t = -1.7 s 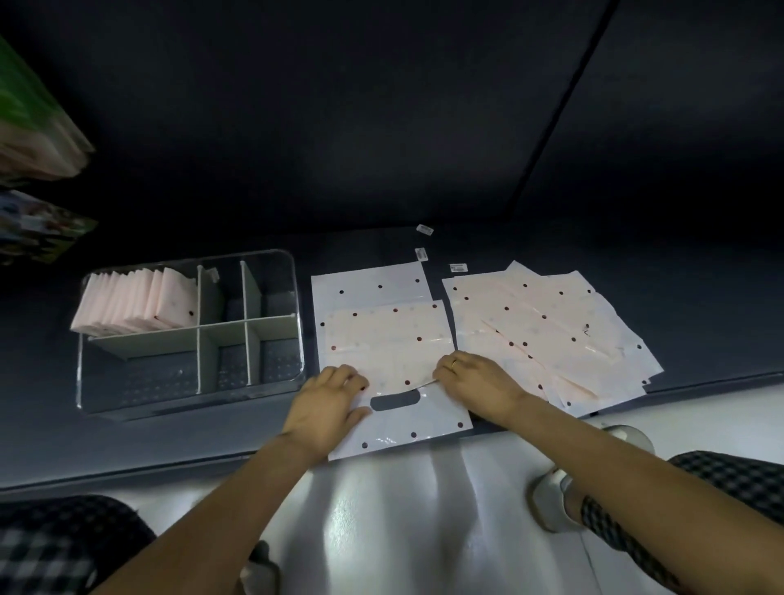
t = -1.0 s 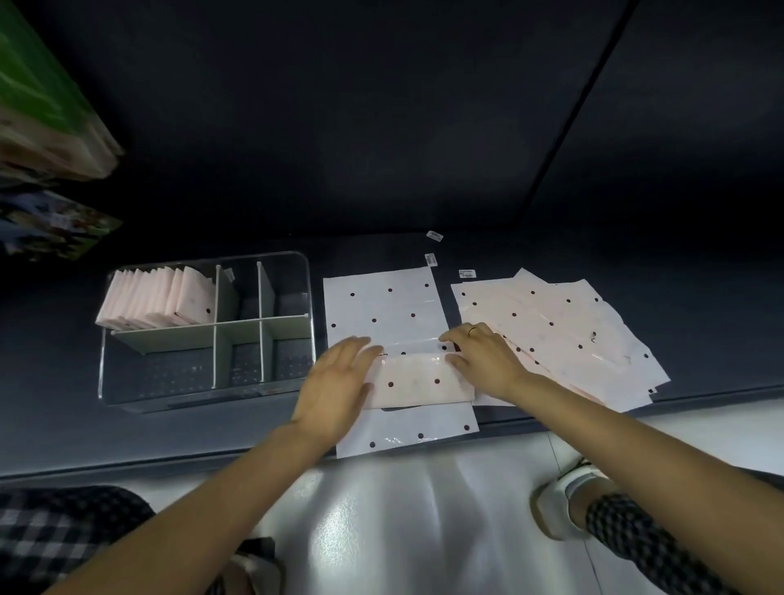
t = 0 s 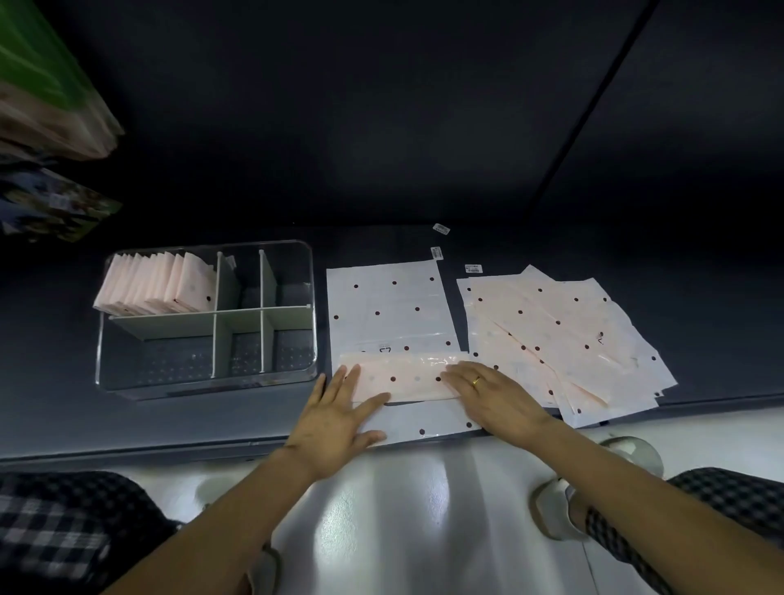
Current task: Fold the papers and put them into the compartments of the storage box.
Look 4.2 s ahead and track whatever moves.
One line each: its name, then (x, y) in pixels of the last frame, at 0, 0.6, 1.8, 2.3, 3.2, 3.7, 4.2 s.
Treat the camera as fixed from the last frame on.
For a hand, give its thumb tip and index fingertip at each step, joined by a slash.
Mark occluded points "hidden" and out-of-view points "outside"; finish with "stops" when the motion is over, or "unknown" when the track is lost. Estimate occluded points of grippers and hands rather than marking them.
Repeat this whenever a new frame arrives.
pink dotted paper bag: (407, 377) (385, 388) (390, 389) (379, 390) (379, 402) (382, 401) (289, 342)
left hand: (384, 428)/(387, 386) (388, 422)/(391, 411) (393, 445)/(391, 412) (408, 489)/(397, 412) (372, 418)/(362, 415) (358, 403)/(352, 394) (254, 339)/(251, 325)
right hand: (479, 405)/(452, 379) (411, 432)/(397, 427) (405, 396)/(419, 406) (389, 382)/(384, 362) (370, 378)/(362, 344) (376, 364)/(365, 328) (288, 332)/(286, 325)

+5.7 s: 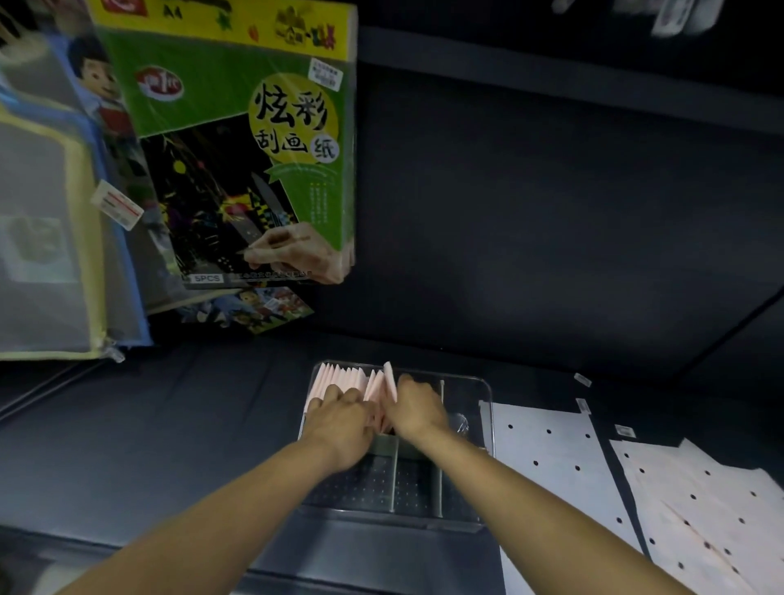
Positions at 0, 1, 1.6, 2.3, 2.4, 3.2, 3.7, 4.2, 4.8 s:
pink dotted paper bag: (390, 383) (387, 402) stops
pink dotted paper bag: (557, 481) (557, 511) (577, 546) (575, 526) (562, 523) (577, 534) (577, 533) (577, 540) (576, 551)
left hand: (369, 419)/(375, 401) (548, 558)/(559, 528) outside outside/(594, 557) outside/(589, 563) outside outside/(533, 564) outside/(551, 541) (539, 568)/(500, 505)
right hand: (387, 387)/(396, 391) outside/(584, 550) outside (616, 486)/(603, 457) (608, 532)/(594, 495) outside outside outside (622, 523)/(613, 528)

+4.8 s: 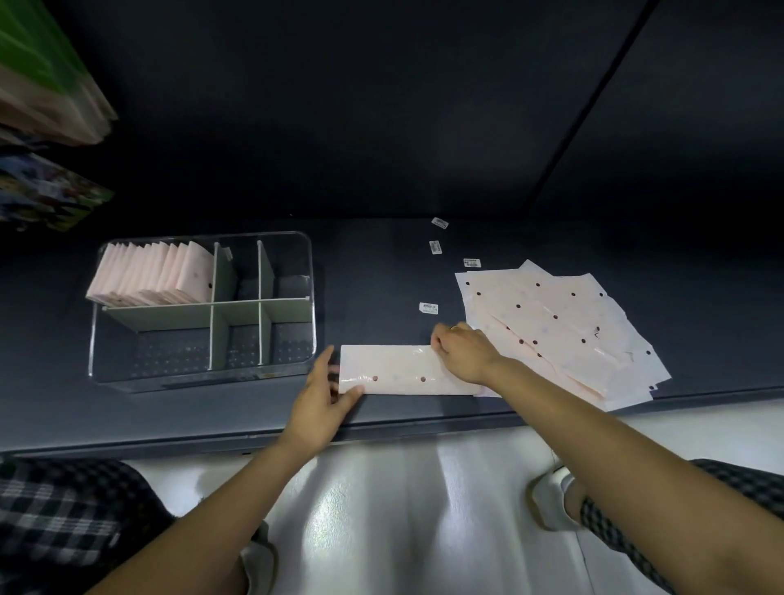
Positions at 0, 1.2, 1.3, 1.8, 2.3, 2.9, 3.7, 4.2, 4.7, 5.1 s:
pink dotted paper bag: (407, 369) (406, 367) (405, 369) (410, 369) (405, 340) (322, 334) (297, 358) (250, 359) (248, 277) (217, 253)
left hand: (359, 388)/(331, 346) (393, 376)/(377, 337) (388, 377)/(372, 337) (381, 399)/(410, 375) (387, 332)/(394, 353) (293, 329)/(311, 333) (244, 285)/(266, 294) (253, 296)/(257, 310) (186, 273)/(194, 271) (168, 281)/(181, 274)
right hand: (445, 339)/(440, 344) (396, 393)/(408, 350) (413, 393)/(427, 347) (480, 383)/(457, 368) (438, 298)/(454, 268) (332, 324)/(328, 339) (328, 307)/(302, 314) (264, 337)/(263, 354) (259, 275)/(253, 273) (230, 250)/(229, 248)

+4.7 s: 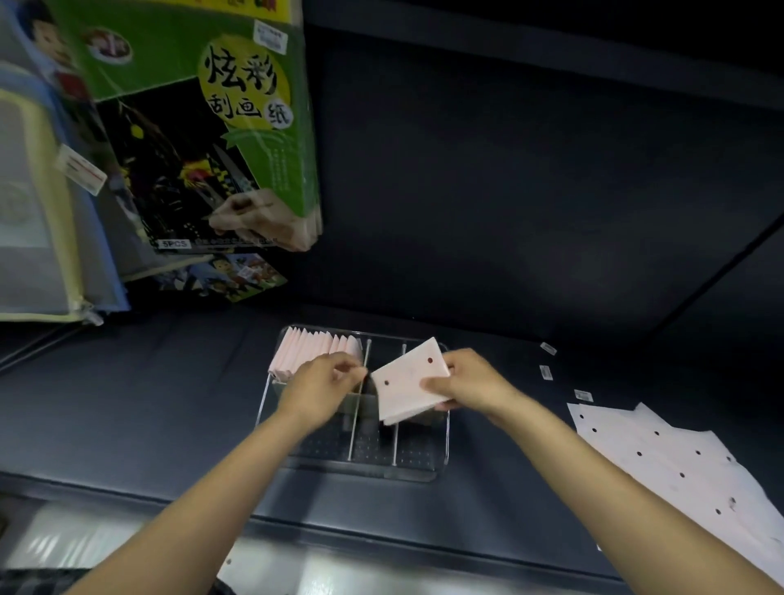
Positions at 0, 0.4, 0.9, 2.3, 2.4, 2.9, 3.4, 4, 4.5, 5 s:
pink dotted paper bag: (410, 382) (373, 350) (353, 352) (360, 362) stops
small pink dotted paper bag: (708, 501) (708, 501) (708, 501) (687, 492) (686, 485) (550, 478) (528, 480) (513, 461) (501, 462) (496, 457)
left hand: (363, 369)/(366, 368) (336, 370)/(340, 363) (348, 382)/(352, 365) (463, 468)/(460, 425) (471, 461)/(469, 423) (532, 537)/(544, 488) (506, 518)/(511, 513) (488, 488)/(473, 443) (522, 540)/(499, 487) (513, 509)/(502, 465)
right hand: (425, 383)/(417, 379) (389, 351)/(383, 348) (342, 337)/(358, 368) (701, 509)/(687, 508) (694, 499)/(677, 495) (541, 520)/(525, 516) (603, 556)/(591, 549) (540, 420)/(535, 424) (531, 435)/(528, 424) (568, 508)/(548, 483)

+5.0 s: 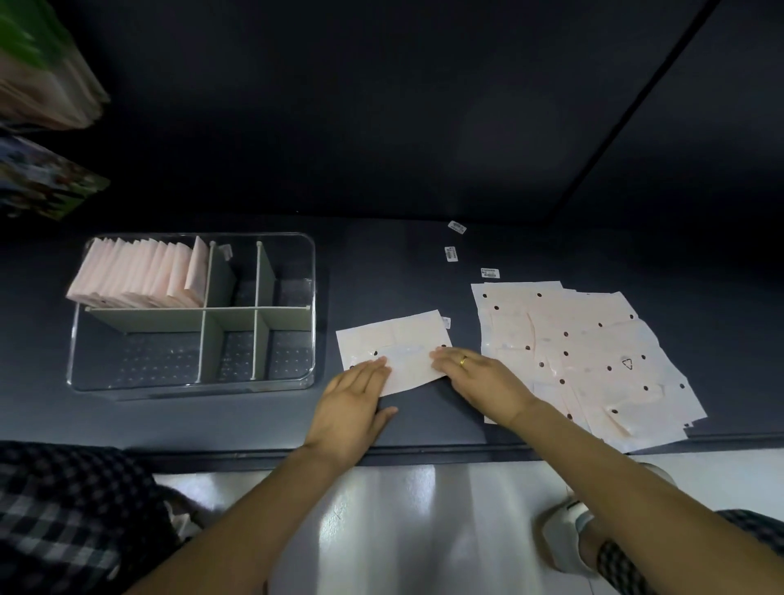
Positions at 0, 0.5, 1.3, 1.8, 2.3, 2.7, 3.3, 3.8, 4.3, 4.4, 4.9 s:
small pink dotted paper bag: (394, 351) (419, 369) (413, 383) (418, 424) (415, 393) (414, 385) (414, 397) (415, 422) (359, 410) (326, 400) (237, 344)
left hand: (398, 401)/(390, 359) (375, 387)/(376, 344) (414, 445)/(402, 401) (399, 473)/(412, 429) (399, 414)/(393, 417) (432, 463)/(419, 412) (444, 485)/(431, 409) (401, 431)/(386, 399) (330, 393)/(340, 388) (299, 379)/(311, 371) (201, 385)/(198, 358)
right hand: (464, 390)/(442, 369) (451, 361)/(458, 363) (445, 383)/(452, 390) (473, 433)/(433, 404) (425, 417)/(431, 407) (424, 392)/(447, 408) (405, 361)/(397, 352) (427, 400)/(430, 399) (362, 415)/(360, 397) (331, 402)/(332, 398) (244, 348)/(245, 356)

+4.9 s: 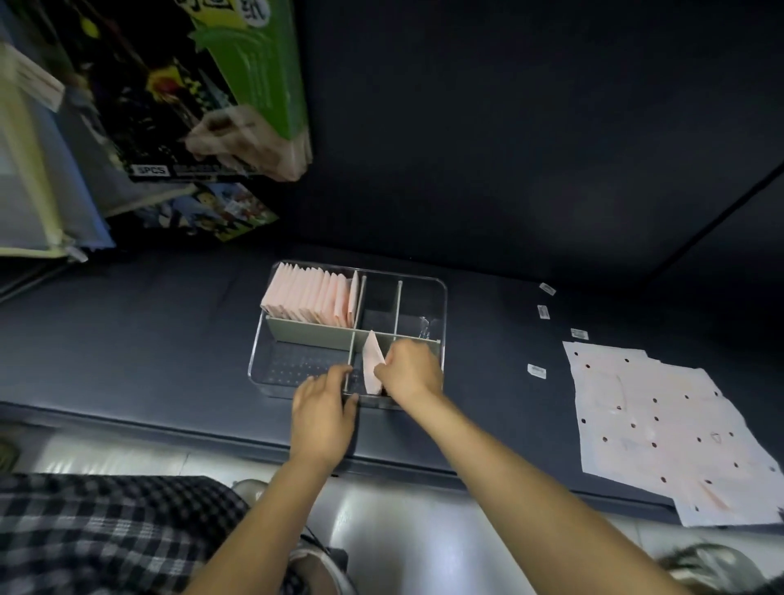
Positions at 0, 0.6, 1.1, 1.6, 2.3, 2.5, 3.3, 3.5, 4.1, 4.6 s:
small pink dotted paper bag: (372, 363) (355, 364) stops
small pink dotted paper bag: (715, 444) (715, 444) (715, 444) (718, 446) (591, 413) (532, 423) (534, 409) (552, 404) (556, 415) (565, 422)
left hand: (350, 394)/(348, 370) (343, 387)/(352, 371) (500, 443)/(501, 430) (496, 465)/(504, 437) (533, 470)/(550, 421) (512, 477)/(522, 441) (557, 441)/(554, 447) (573, 423)/(548, 439) (572, 421)/(570, 436) (578, 422)/(578, 441)
right hand: (388, 368)/(388, 374) (434, 387)/(425, 376) (662, 461)/(684, 445) (687, 466)/(686, 463) (553, 469)/(564, 471) (508, 500)/(527, 497) (580, 435)/(577, 437) (609, 411)/(609, 408) (599, 415)/(602, 423) (594, 426)/(588, 419)

